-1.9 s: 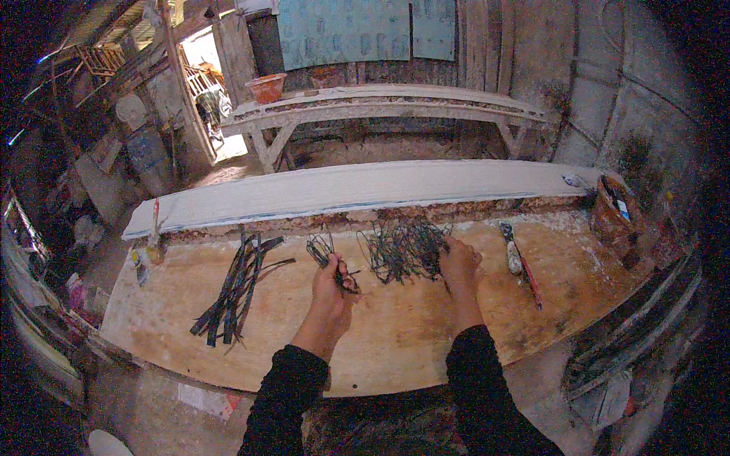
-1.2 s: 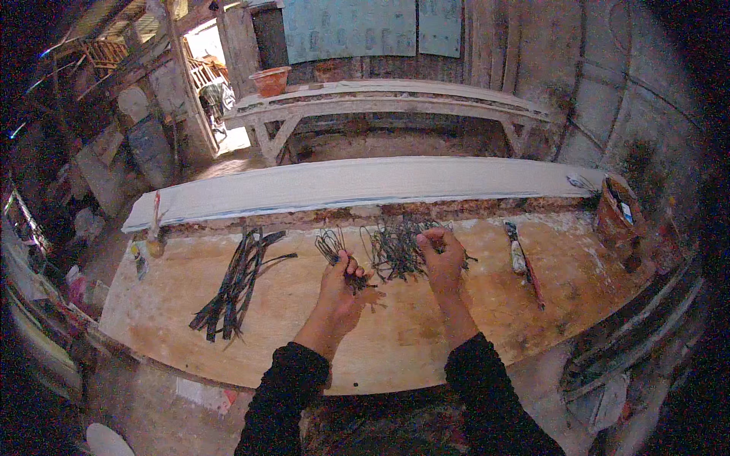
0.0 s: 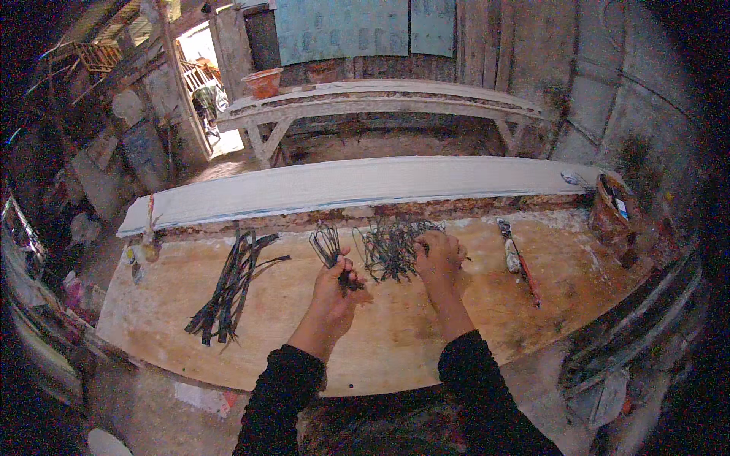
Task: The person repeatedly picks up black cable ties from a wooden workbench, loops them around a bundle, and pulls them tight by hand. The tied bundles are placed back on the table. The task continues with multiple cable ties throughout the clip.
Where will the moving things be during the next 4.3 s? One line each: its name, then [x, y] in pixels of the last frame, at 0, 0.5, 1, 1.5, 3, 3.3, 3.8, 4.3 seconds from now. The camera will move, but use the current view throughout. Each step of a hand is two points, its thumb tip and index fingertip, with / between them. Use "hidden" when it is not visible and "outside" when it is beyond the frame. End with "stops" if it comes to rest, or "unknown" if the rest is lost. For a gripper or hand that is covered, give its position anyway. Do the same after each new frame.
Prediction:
bundle of black looped ties: [333, 254] [335, 253] [358, 259] [358, 261] [338, 254] [331, 256] stops
left hand: [341, 256]/[347, 251] [337, 254]/[346, 261] [360, 266]/[373, 271] [360, 268]/[365, 277] [351, 260]/[355, 268] [336, 256]/[345, 266] stops
right hand: [414, 248]/[416, 242] [416, 239]/[418, 230] [365, 273]/[366, 266] [394, 251]/[403, 243] [356, 303]/[352, 291] [381, 269]/[387, 253] [382, 269]/[393, 264] [387, 259]/[393, 258]

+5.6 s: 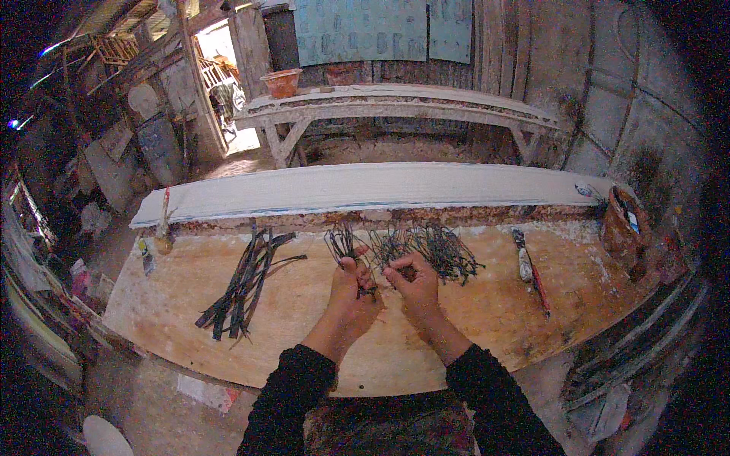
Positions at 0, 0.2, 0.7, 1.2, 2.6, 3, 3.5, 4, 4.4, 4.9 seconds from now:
bundle of black looped ties: [347, 253] [340, 251] [354, 256] [345, 256] [337, 251] [330, 251] [356, 255] [343, 255] stops
left hand: [344, 254]/[363, 251] [337, 254]/[360, 252] [360, 258]/[373, 262] [354, 254]/[363, 264] [350, 254]/[349, 263] [339, 249]/[351, 252] [363, 262]/[371, 268] [350, 256]/[358, 265] [350, 256]/[358, 262] [354, 257]/[364, 258]
right hand: [388, 269]/[394, 267] [387, 271]/[392, 268] [375, 283]/[377, 279] [387, 269]/[392, 267] [380, 297]/[377, 292] [389, 277]/[386, 271] [374, 288]/[373, 277] [390, 283]/[391, 273] [402, 266]/[399, 258] [388, 275]/[385, 270]

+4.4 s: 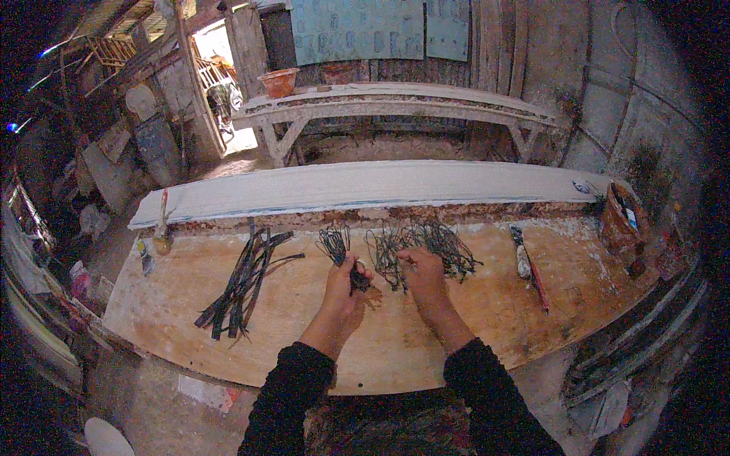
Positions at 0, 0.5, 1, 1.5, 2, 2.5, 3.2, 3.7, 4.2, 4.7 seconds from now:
bundle of black looped ties: [341, 253] [346, 252] [358, 255] [356, 255] [332, 251] [342, 252] [345, 253] [346, 253] [345, 253] [351, 253]
left hand: [349, 254]/[357, 260] [353, 255]/[364, 256] [369, 263]/[375, 275] [368, 261]/[373, 272] [337, 247]/[349, 263] [342, 253]/[358, 259] [351, 253]/[358, 265] [350, 253]/[358, 266] [351, 254]/[359, 264] [364, 256]/[380, 262]
right hand: [402, 264]/[399, 255] [387, 273]/[384, 267] [395, 256]/[388, 259] [380, 269]/[378, 282] [388, 289]/[388, 285] [381, 279]/[379, 270] [418, 268]/[422, 249] [403, 284]/[405, 269] [410, 268]/[413, 265] [377, 279]/[380, 275]

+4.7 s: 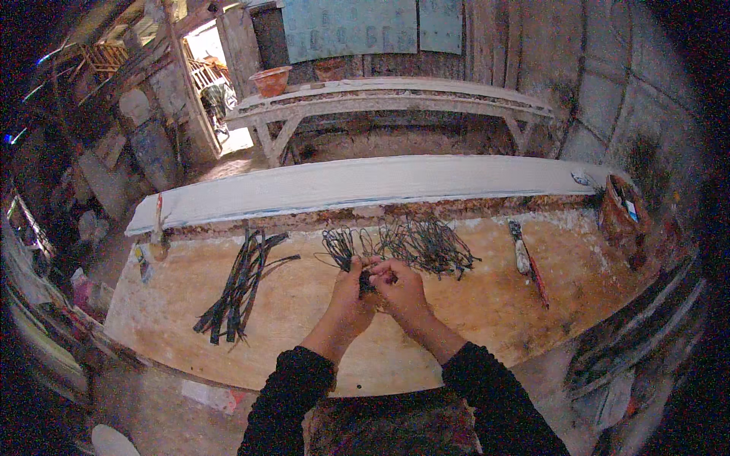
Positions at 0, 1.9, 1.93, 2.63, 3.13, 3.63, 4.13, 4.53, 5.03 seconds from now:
bundle of black looped ties: [344, 253] [342, 260] [341, 260] [350, 256] [329, 252] [336, 252] [337, 252] [344, 254] [333, 255]
black looped tie: hidden hidden hidden hidden hidden [409, 242] [413, 218] [371, 258] [357, 251]
left hand: [358, 255]/[375, 261] [352, 261]/[359, 262] [352, 261]/[359, 262] [362, 260]/[373, 266] [338, 252]/[346, 261] [347, 255]/[354, 263] [353, 257]/[357, 263] [366, 263]/[368, 262] [349, 254]/[355, 264]
right hand: [372, 279]/[375, 275] [402, 258]/[405, 251] [398, 259]/[401, 252] [372, 280]/[373, 278] [408, 274]/[415, 258] [403, 255]/[409, 252] [416, 240]/[421, 240] [381, 264]/[385, 264] [368, 276]/[372, 273]

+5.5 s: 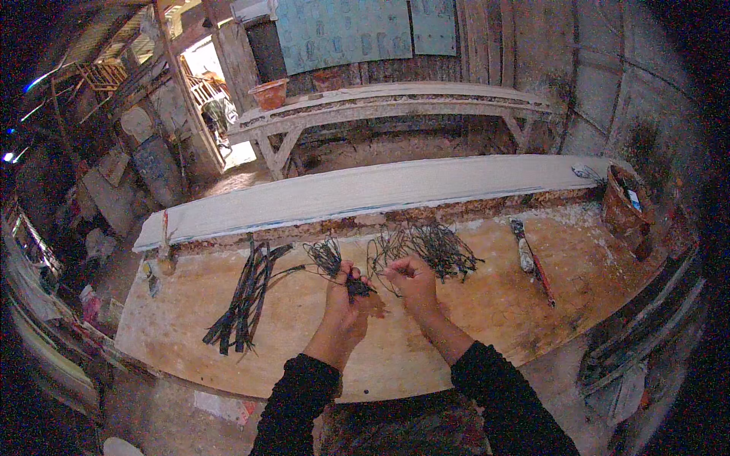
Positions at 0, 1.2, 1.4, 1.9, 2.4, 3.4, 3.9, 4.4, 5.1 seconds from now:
bundle of black looped ties: [334, 264] [348, 263] [353, 263] [347, 263] [342, 264] [341, 263] [347, 261] [351, 264] [356, 265]
black looped tie: [378, 262] [375, 257] [370, 258] [363, 257] hidden hidden hidden hidden hidden
left hand: [345, 263]/[351, 267] [366, 268]/[371, 272] [366, 274]/[378, 276] [362, 269]/[374, 272] [355, 271]/[362, 268] [354, 263]/[358, 272] [356, 265]/[374, 267] [369, 271]/[374, 270] [372, 270]/[379, 261]
right hand: [383, 272]/[388, 270] [384, 275]/[384, 274] [382, 277]/[384, 276] [374, 286]/[379, 285] [372, 293]/[370, 289] [437, 243]/[440, 238] [378, 286]/[379, 279] [375, 288]/[376, 283] [383, 286]/[380, 280]

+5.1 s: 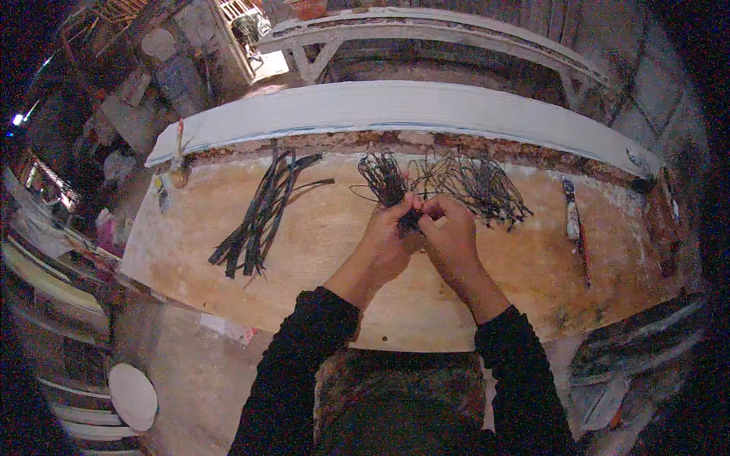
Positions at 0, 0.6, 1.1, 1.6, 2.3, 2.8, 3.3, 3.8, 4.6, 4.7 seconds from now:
bundle of black looped ties: [389, 188] [372, 184] [373, 184] [378, 186] [384, 187] [378, 186] [376, 184] [377, 184] [362, 181] [368, 183]
black looped tie: hidden hidden hidden [469, 174] [437, 179] [407, 183] hidden hidden hidden hidden
left hand: [407, 197]/[416, 187] [387, 183]/[395, 182] [388, 184]/[395, 183] [395, 188]/[400, 185] [403, 189]/[408, 185] [396, 190]/[405, 184] [399, 192]/[397, 186] [401, 192]/[404, 194] [379, 180]/[384, 187] [386, 185]/[390, 189]
right hand: [416, 217]/[413, 209] [459, 203]/[463, 193] [469, 187]/[471, 179] [484, 182]/[482, 174] [454, 185]/[457, 180] [423, 206]/[426, 197] [414, 218]/[410, 210] [411, 230]/[405, 216] [426, 217]/[425, 207] [439, 203]/[433, 189]

